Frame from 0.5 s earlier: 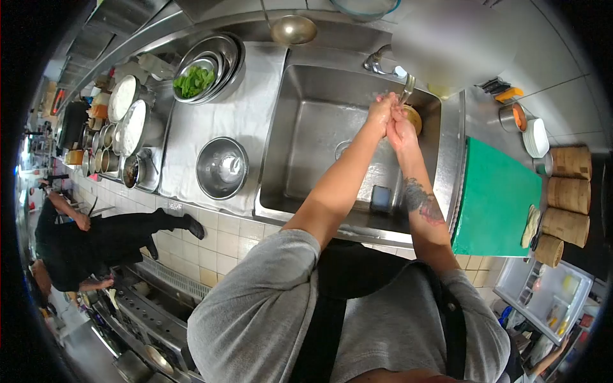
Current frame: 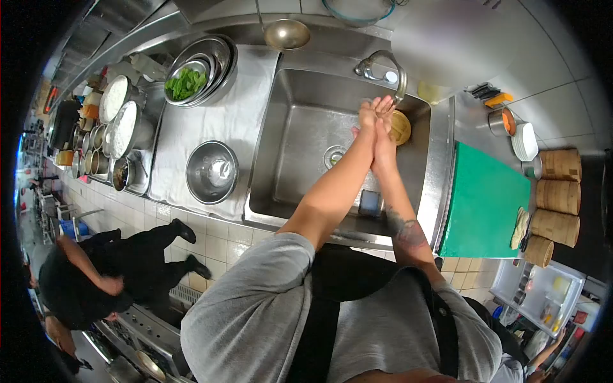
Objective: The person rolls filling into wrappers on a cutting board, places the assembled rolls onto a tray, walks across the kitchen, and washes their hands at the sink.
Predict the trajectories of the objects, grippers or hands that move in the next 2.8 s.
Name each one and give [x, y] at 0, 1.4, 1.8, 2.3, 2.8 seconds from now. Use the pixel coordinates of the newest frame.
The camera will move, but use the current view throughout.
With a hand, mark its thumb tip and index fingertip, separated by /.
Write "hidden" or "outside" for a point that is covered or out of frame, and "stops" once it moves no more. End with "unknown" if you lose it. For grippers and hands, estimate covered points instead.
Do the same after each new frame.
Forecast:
left hand: [361, 99]/[380, 96] [377, 92]/[390, 97] [389, 103]/[386, 105] [391, 109]/[389, 96] [391, 108]/[385, 89]
right hand: [381, 119]/[373, 114] [390, 107]/[379, 103] [387, 101]/[373, 100] stops

